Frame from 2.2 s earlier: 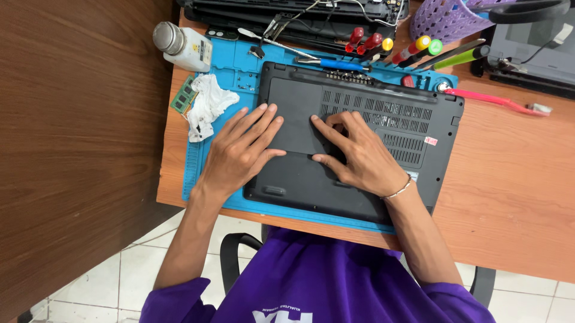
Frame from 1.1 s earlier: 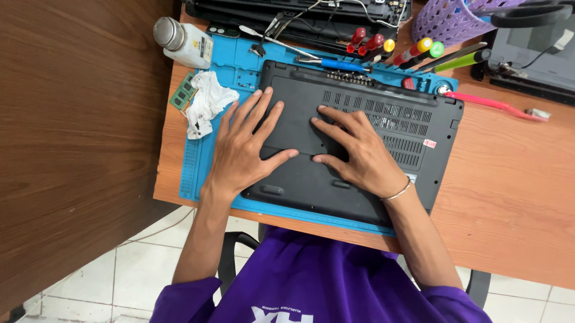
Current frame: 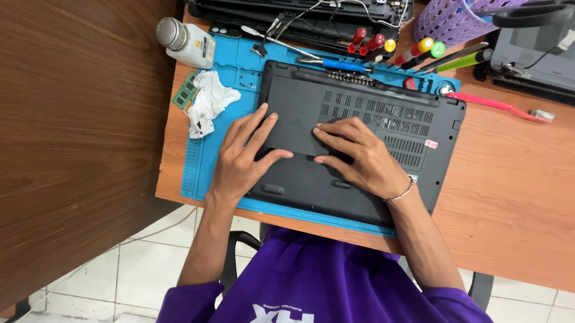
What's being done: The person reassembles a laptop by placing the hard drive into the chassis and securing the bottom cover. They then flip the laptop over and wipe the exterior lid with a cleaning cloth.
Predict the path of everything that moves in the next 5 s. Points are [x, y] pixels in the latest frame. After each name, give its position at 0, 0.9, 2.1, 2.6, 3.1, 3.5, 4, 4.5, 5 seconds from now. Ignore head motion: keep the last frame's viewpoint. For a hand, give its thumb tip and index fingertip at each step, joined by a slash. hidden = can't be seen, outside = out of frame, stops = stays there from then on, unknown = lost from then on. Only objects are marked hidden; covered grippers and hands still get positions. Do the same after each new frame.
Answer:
left hand: [291, 157]/[275, 117] [288, 143]/[277, 115] [271, 110]/[278, 84] [282, 134]/[278, 88] [279, 130]/[276, 92] [281, 128]/[271, 97] [277, 119]/[274, 98] [294, 157]/[273, 108] [280, 153]/[278, 118]
right hand: [317, 165]/[315, 130] [318, 159]/[315, 130] [309, 153]/[314, 95] [311, 158]/[316, 95] [312, 157]/[317, 98] [310, 159]/[315, 100] [308, 160]/[314, 102] [304, 159]/[309, 116] [311, 161]/[314, 129]

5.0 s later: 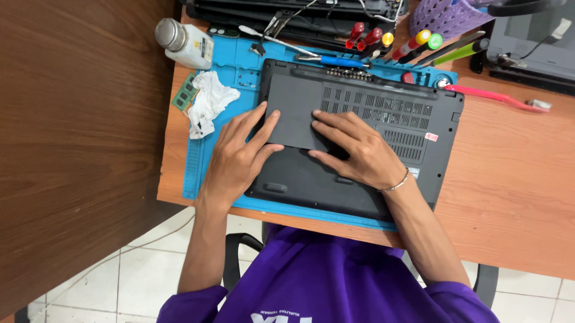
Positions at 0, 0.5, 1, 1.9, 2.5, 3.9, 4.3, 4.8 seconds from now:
left hand: [282, 149]/[280, 113] [280, 149]/[279, 115] [282, 145]/[278, 110] [289, 145]/[278, 85] [287, 150]/[276, 89] [284, 148]/[273, 109] [279, 120]/[275, 85] [269, 72]/[262, 60]
right hand: [313, 155]/[316, 123] [314, 156]/[316, 127] [316, 154]/[316, 123] [312, 152]/[314, 114] [311, 153]/[310, 117] [311, 153]/[315, 104] stops

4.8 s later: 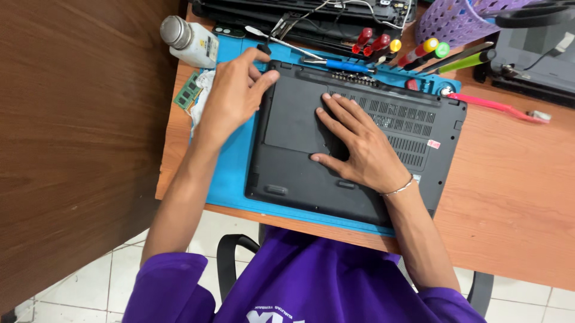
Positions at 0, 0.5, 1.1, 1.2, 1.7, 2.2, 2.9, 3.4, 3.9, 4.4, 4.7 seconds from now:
left hand: [274, 75]/[267, 63] [279, 77]/[265, 62] [279, 88]/[267, 61] [278, 87]/[267, 63] [280, 81]/[265, 61] [275, 108]/[266, 69] [275, 107]/[269, 64] [291, 99]/[268, 58] [291, 101]/[267, 62] [291, 100]/[267, 62] [310, 96]/[269, 61]
right hand: [314, 159]/[318, 109] [315, 159]/[318, 109] [316, 159]/[320, 107] [315, 159]/[320, 108] [317, 159]/[319, 108] [318, 159]/[321, 113] [323, 161]/[323, 128] [321, 161]/[320, 136] [316, 158]/[326, 104] stops

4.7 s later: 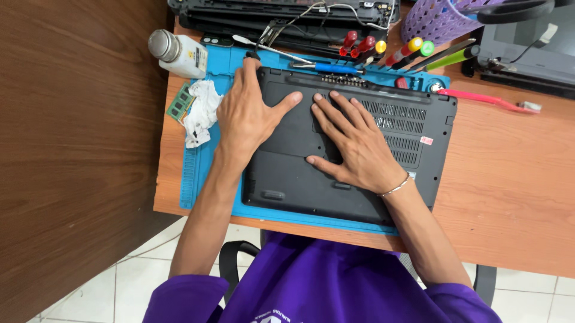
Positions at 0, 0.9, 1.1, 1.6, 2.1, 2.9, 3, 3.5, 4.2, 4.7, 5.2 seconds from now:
left hand: [299, 97]/[256, 65] [301, 91]/[257, 65] [307, 123]/[254, 60] [310, 129]/[253, 65] [307, 145]/[258, 94] [318, 134]/[306, 91] [319, 133]/[306, 91] [304, 135]/[287, 97] [277, 123]/[244, 98] [265, 114]/[242, 99] [270, 117]/[243, 87]
right hand: [310, 159]/[315, 105] [312, 160]/[316, 106] [314, 157]/[313, 105] [314, 157]/[313, 107] [318, 153]/[317, 106] [327, 149]/[329, 105] [331, 153]/[341, 108] [387, 156]/[422, 119] [430, 159]/[453, 133] [422, 177]/[448, 133] [433, 192]/[431, 157]

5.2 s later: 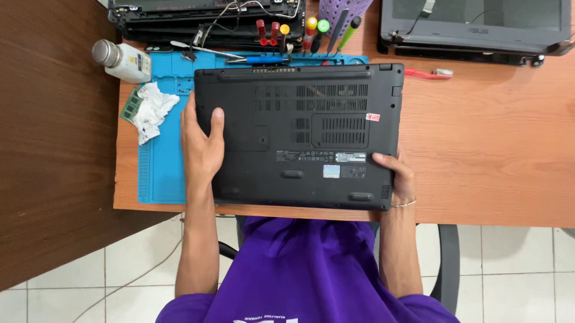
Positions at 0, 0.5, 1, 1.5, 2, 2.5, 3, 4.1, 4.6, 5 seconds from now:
black Acer laptop: [295, 135] [300, 133] [313, 143] [302, 163] [106, 159] [121, 147] [268, 142] [290, 137] [289, 132] [289, 132]
left hand: [219, 111]/[193, 91] [321, 137]/[276, 96] [422, 150]/[366, 102] [400, 169]/[372, 154] [82, 143]/[40, 105] outside [180, 157]/[177, 132] [218, 132]/[199, 132] [212, 131]/[199, 128] [168, 128]/[150, 105]
right hand: [377, 155]/[374, 127] [385, 155]/[386, 112] [466, 125]/[386, 108] [443, 134]/[369, 115] [242, 129]/[228, 120] [243, 133]/[244, 126] [359, 136]/[358, 122] [355, 132]/[376, 132] [349, 131]/[375, 104] [253, 133]/[243, 102]

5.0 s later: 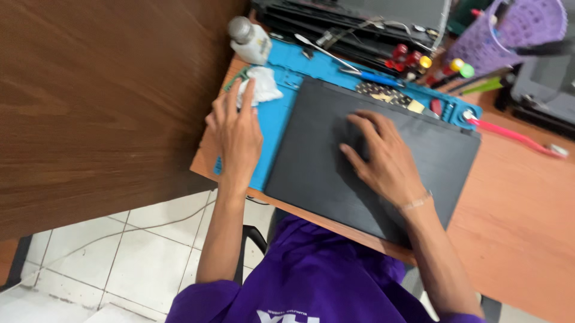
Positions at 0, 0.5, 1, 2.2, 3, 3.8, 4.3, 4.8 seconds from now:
crumpled white cleaning cloth: [261, 87] [263, 98] [241, 79] [258, 58] [260, 44] [254, 54] [262, 53] [259, 51]
white dispenser bottle with metal cap: [252, 42] [254, 43] [269, 54] [276, 57] stops
left hand: [257, 109]/[253, 81] [265, 106]/[262, 101] [232, 87]/[240, 73] [278, 61]/[263, 47] [279, 43]/[266, 27] [262, 48]/[261, 37] [268, 58]/[271, 48] [263, 57]/[267, 49]
right hand: [344, 150]/[351, 118] [251, 61]/[256, 17] [266, 68]/[270, 32] [271, 64]/[272, 30] [272, 67]/[282, 30] [268, 68]/[281, 27] [270, 70]/[282, 29] [273, 78]/[284, 37]

